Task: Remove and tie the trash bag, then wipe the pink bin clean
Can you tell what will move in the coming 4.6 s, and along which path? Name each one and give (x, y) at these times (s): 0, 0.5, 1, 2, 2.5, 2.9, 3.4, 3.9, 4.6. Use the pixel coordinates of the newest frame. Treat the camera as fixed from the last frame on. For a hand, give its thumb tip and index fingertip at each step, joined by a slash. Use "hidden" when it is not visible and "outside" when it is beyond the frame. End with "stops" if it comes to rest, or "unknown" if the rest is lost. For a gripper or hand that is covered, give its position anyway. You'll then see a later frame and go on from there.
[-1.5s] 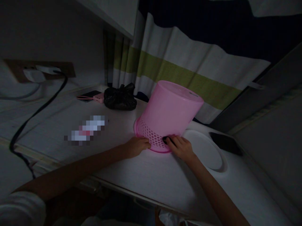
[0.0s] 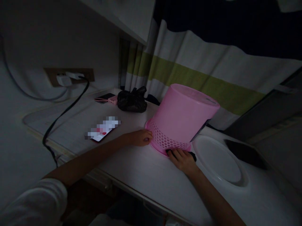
black wiping cloth: (183, 154) (174, 143) (171, 148) (174, 147) (174, 145) (180, 153) (176, 143) (177, 145) (185, 156)
left hand: (147, 142)/(147, 144) (146, 138)/(144, 139) (149, 139)/(145, 138) (147, 136)/(150, 124) (146, 133)/(149, 121) (145, 131)/(150, 121) (145, 129)/(153, 121) (151, 128)/(154, 121) (151, 126)/(155, 120)
right hand: (173, 155)/(169, 152) (178, 146)/(173, 142) (173, 151)/(168, 147) (178, 147)/(173, 145) (178, 146)/(174, 143) (175, 154)/(170, 152) (177, 144)/(174, 141) (178, 148)/(175, 145) (173, 157)/(169, 154)

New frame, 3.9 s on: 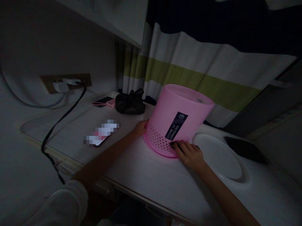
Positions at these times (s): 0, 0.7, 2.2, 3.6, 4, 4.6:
black wiping cloth: (176, 145) (185, 155) (191, 153) (188, 152) (191, 161) (190, 161)
right hand: (177, 148)/(174, 145) (173, 157)/(169, 154) (192, 154)/(189, 153) (187, 156)/(184, 154) (177, 171)/(175, 169) (172, 163)/(169, 162)

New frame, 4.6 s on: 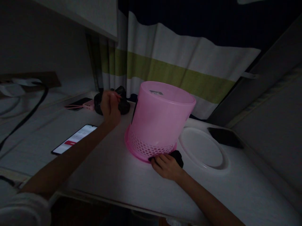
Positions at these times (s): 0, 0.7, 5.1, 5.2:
black wiping cloth: (173, 157) (163, 141) (168, 149) (167, 148)
left hand: (110, 98)/(120, 99) (135, 155)/(146, 159) unknown
right hand: (155, 163)/(152, 161) (166, 142)/(163, 141) (165, 153)/(160, 151) (166, 151)/(161, 148)

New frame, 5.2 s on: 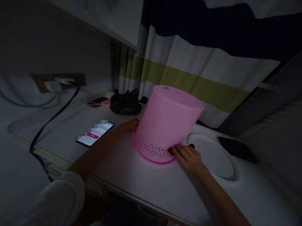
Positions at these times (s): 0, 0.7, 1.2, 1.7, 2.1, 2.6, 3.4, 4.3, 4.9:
black wiping cloth: (178, 149) (179, 159) (186, 164) (183, 160) (208, 128) (178, 116) (169, 143) (168, 130) (166, 133)
right hand: (177, 152)/(172, 149) (167, 162)/(162, 161) (196, 152)/(195, 150) (182, 166)/(182, 155) (200, 135)/(206, 125) (179, 128)/(177, 117) (172, 154)/(163, 148) (170, 142)/(161, 135) (169, 144)/(160, 137)

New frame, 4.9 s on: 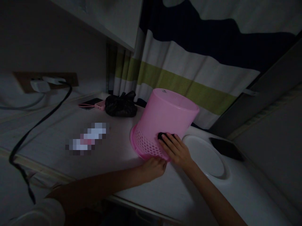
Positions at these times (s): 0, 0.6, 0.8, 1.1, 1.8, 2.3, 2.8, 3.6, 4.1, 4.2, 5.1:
pink plastic bin: (163, 124) (165, 126) (164, 126) (165, 125) (166, 127) (164, 126) (165, 126) (167, 127) (167, 127) (168, 127) (168, 130)
black wiping cloth: (165, 136) (179, 111) (180, 112) (173, 134) (178, 117) (179, 125) (166, 146) (185, 115) (172, 144) (170, 148) (186, 113)
left hand: (162, 166)/(164, 164) (162, 171)/(165, 168) (151, 166)/(152, 165) (150, 166)/(151, 166) (154, 168)/(155, 167) (160, 169)/(161, 169) unknown
right hand: (168, 148)/(159, 141) (185, 120)/(176, 108) (184, 123)/(178, 112) (177, 146)/(170, 138) (182, 129)/(175, 119) (183, 136)/(178, 127) (170, 156)/(162, 149) (188, 126)/(184, 113) (175, 155)/(166, 148) (171, 160)/(162, 154) (191, 123)/(190, 109)

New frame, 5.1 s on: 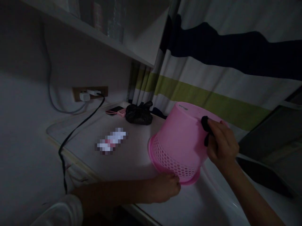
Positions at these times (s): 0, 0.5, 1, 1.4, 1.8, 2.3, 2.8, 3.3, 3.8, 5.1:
black wiping cloth: (206, 126) (193, 147) (187, 160) (205, 127) (206, 128) (187, 159) (205, 123) (196, 135) (180, 149) (179, 157)
left hand: (172, 190)/(172, 189) (166, 180)/(166, 180) (168, 180)/(168, 179) (173, 185)/(172, 185) (173, 185)/(174, 184) (178, 183)/(177, 181) (176, 187)/(177, 186) (164, 176)/(164, 175) (166, 177)/(166, 176) (179, 182)/(178, 182)
right hand: (212, 136)/(210, 122) (197, 161)/(188, 153) (189, 173)/(178, 165) (209, 138)/(207, 128) (207, 139)/(206, 129) (189, 172)/(179, 163) (208, 133)/(208, 118) (198, 148)/(193, 139) (185, 161)/(177, 153) (181, 170)/(171, 162)

